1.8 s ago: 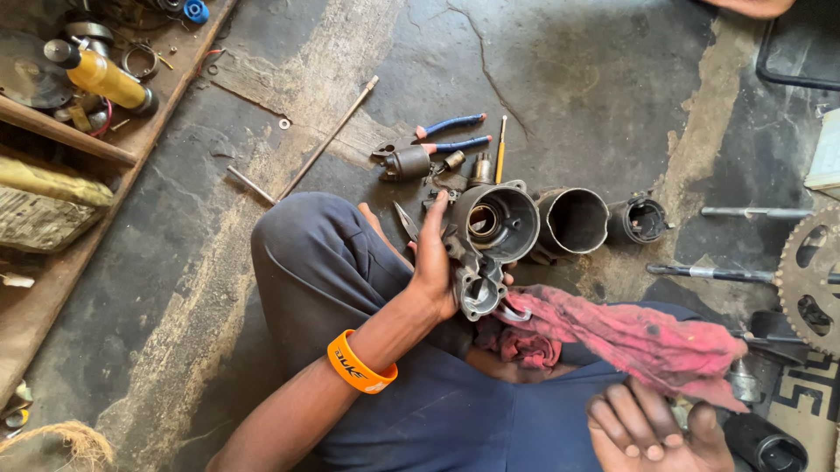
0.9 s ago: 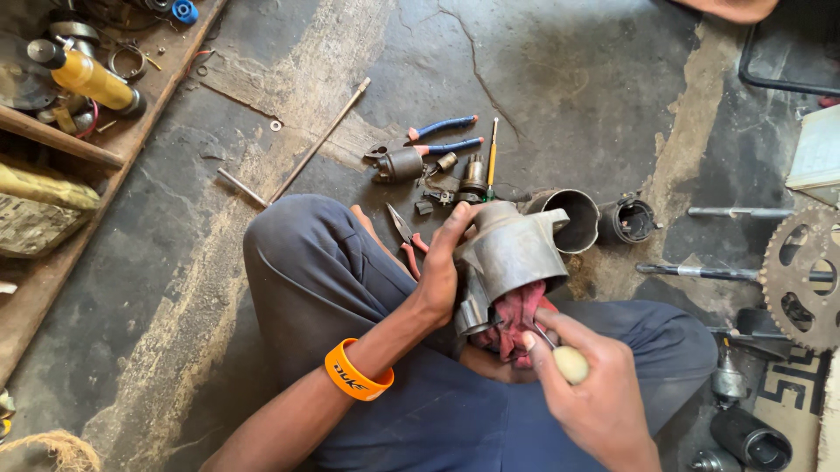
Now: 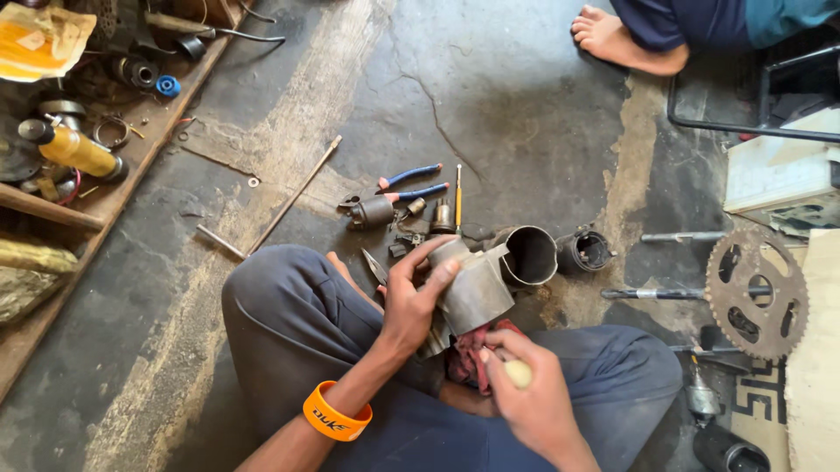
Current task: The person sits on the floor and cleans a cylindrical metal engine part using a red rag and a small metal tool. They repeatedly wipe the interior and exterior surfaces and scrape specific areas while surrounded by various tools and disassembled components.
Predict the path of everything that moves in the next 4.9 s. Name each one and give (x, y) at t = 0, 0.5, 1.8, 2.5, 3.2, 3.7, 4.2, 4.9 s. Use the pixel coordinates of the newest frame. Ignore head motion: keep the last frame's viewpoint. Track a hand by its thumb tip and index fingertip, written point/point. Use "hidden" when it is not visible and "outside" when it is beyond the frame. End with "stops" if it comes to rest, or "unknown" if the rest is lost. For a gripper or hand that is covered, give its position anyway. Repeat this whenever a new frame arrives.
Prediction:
red rag: (478, 354) (477, 350) (535, 358) (475, 343) (478, 347) (474, 347) (471, 348) (469, 354)
cream-handled screwdriver: (516, 371) (522, 367) (586, 410) (516, 357) (533, 345) (534, 351) (529, 351) (514, 358)
left hand: (455, 264)/(458, 240) (447, 261)/(455, 242) (407, 235)/(465, 244) (433, 247)/(454, 247) (451, 247)/(458, 239) (445, 242)/(462, 241) (451, 244)/(460, 233) (461, 254)/(461, 234)
right hand: (482, 355)/(479, 349) (486, 351)/(478, 349) (608, 395)/(592, 400) (477, 344)/(476, 331) (495, 338)/(485, 333) (496, 337)/(484, 336) (491, 337)/(483, 337) (484, 344)/(482, 342)

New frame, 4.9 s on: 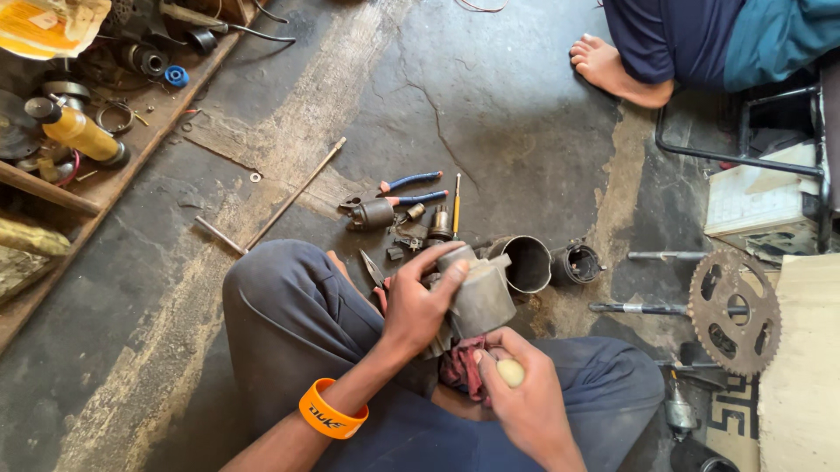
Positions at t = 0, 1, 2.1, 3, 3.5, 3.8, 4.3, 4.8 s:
red rag: (465, 366) (468, 365) (462, 369) (475, 355) (475, 355) (480, 354) (513, 358) (518, 359)
cream-handled screwdriver: (508, 371) (523, 370) (507, 382) (512, 387) (514, 390) hidden hidden hidden
left hand: (461, 268)/(460, 249) (458, 261)/(462, 253) (469, 278)/(462, 261) (452, 264)/(459, 260) (453, 261)/(466, 263) (450, 262)/(468, 264) (430, 248)/(465, 257) (429, 247)/(467, 258)
right hand: (479, 356)/(477, 354) (487, 354)/(483, 350) (476, 366)/(473, 365) (488, 354)/(491, 362) (493, 368)/(484, 365) (507, 371)/(491, 358) (567, 390)/(548, 377) (578, 395)/(555, 375)

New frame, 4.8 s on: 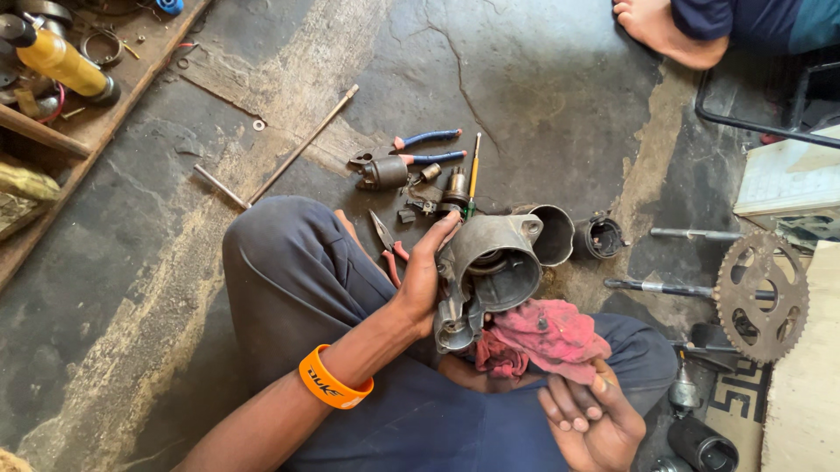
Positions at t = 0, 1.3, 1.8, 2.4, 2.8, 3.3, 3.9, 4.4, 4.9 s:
gray metal starter housing: (488, 269) (495, 278) (501, 304) (502, 293) (515, 324) (519, 333) (493, 307) (504, 326) (486, 271)
red rag: (538, 338) (543, 300) (554, 300) (559, 298) (561, 285) (572, 332) (561, 353) (565, 343) (537, 357)
cream-handled screwdriver: hidden (705, 436) (592, 362) (622, 381) (619, 372) (612, 399) (628, 419) (592, 395) (636, 431)
left hand: (451, 212)/(492, 227) (457, 229)/(498, 236) (471, 252)/(535, 264) (470, 240)/(508, 244) (496, 281)/(534, 277) (504, 293)/(538, 291) (466, 253)/(508, 273) (484, 269)/(522, 289) (450, 228)/(480, 229)
right hand: (602, 382)/(578, 358) (670, 399)/(661, 367) (594, 341)/(573, 317) (588, 354)/(580, 335) (580, 350)/(573, 336) (576, 362)/(578, 328) (601, 396)/(591, 362) (588, 366)/(575, 334) (616, 402)/(604, 377)

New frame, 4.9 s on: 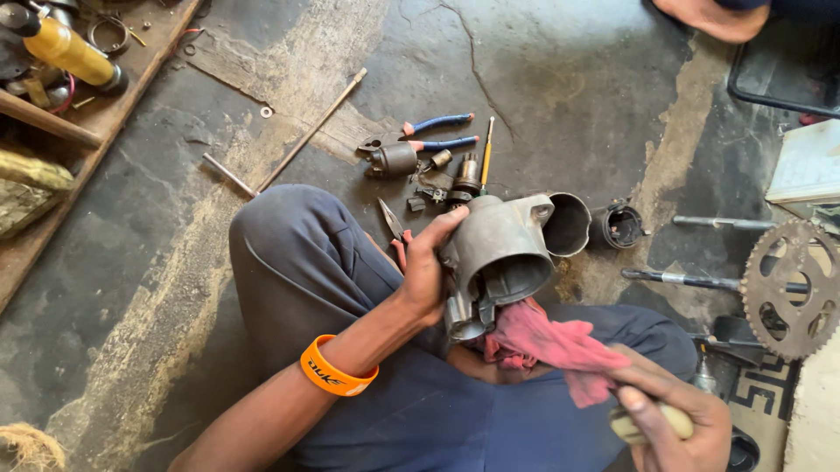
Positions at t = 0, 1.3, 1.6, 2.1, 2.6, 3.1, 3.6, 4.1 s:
gray metal starter housing: (496, 254) (511, 268) (513, 271) (506, 266) (512, 263) (505, 268) (510, 272) (488, 250)
red rag: (549, 344) (495, 330) (499, 330) (506, 320) (502, 324) (491, 329) (513, 324) (520, 343)
cream-handled screwdriver: (652, 422) (541, 350) (541, 362) (533, 355) (536, 370) (541, 356) (563, 366) (630, 429)
left hand: (457, 210)/(490, 210) (507, 251)/(506, 212) (512, 250)/(510, 212) (503, 234)/(499, 212) (507, 237)/(504, 208) (512, 241)/(504, 215) (507, 237)/(512, 223) (458, 196)/(495, 209)
right hand: (632, 391)/(619, 366) (511, 327)/(499, 322) (509, 333)/(500, 324) (504, 327)/(486, 313) (508, 340)/(498, 321) (511, 341)/(516, 295) (531, 357)/(507, 336) (593, 417)/(566, 401)

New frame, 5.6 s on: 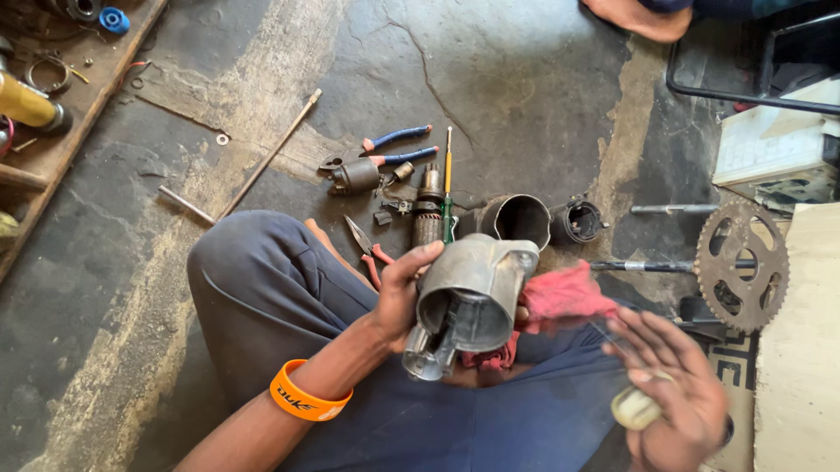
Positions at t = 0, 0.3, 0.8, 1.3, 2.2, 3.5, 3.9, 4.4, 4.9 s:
gray metal starter housing: (470, 295) (451, 279) (458, 278) (467, 282) (471, 283) (468, 270) (470, 271) (468, 265) (461, 260)
red rag: (551, 299) (499, 320) (516, 291) (541, 287) (487, 338) (473, 330) (463, 334) (466, 334) (444, 340)
cream-handled screwdriver: (637, 403) (604, 430) (500, 378) (534, 378) (527, 341) (503, 333) (504, 328) (508, 320) (497, 305)
left hand: (438, 237)/(500, 263) (411, 224)/(498, 235) (416, 226)/(506, 235) (436, 229)/(487, 251) (467, 255)/(470, 244) (469, 243)/(454, 221) (479, 252)/(451, 220) (476, 249)/(452, 213) (467, 249)/(442, 214)
right hand: (645, 377)/(650, 317) (600, 388)/(579, 351) (521, 347)/(518, 313) (567, 352)/(558, 329) (501, 320)/(495, 307) (486, 311)/(488, 291) (486, 309)/(481, 304) (493, 292)/(490, 287) (484, 284)/(477, 275)

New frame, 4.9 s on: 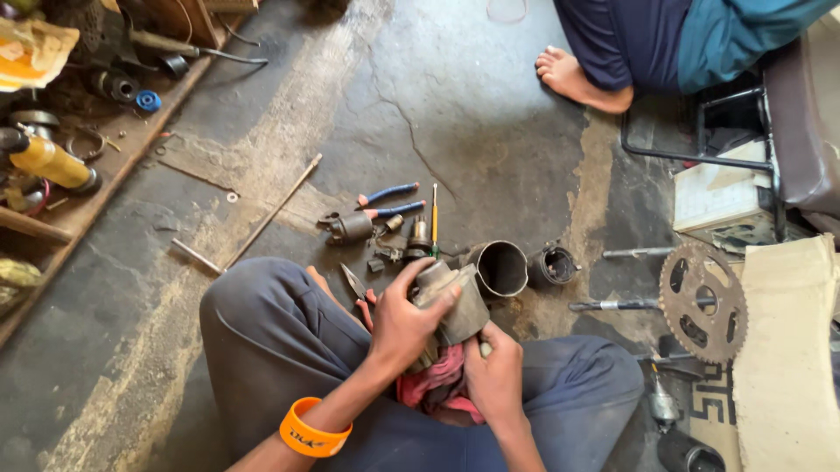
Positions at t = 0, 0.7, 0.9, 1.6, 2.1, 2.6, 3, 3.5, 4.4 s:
gray metal starter housing: (449, 305) (451, 310) (452, 311) (471, 354) (449, 329) (450, 328) (461, 331) (454, 324) (453, 320)
red rag: (437, 384) (442, 383) (436, 385) (508, 292) (512, 318) (497, 324) (515, 333) (528, 356) (449, 391)
cream-handled screwdriver: (484, 349) (493, 354) (485, 368) (528, 370) (599, 389) (521, 403) (506, 400) (549, 412) (493, 369)
left hand: (453, 295)/(432, 266) (458, 289)/(438, 269) (453, 288)/(440, 269) (456, 308)/(489, 313) (423, 275)/(468, 288) (419, 280)/(467, 289) (438, 283)/(498, 292) (430, 278)/(458, 289) (452, 294)/(448, 284)
right hand: (471, 329)/(464, 321) (474, 335)/(472, 326) (463, 347)/(457, 343) (534, 335)/(523, 304) (591, 354)/(589, 334) (514, 375)/(509, 353) (522, 371)/(517, 358) (579, 391)/(574, 383) (472, 355)/(470, 347)

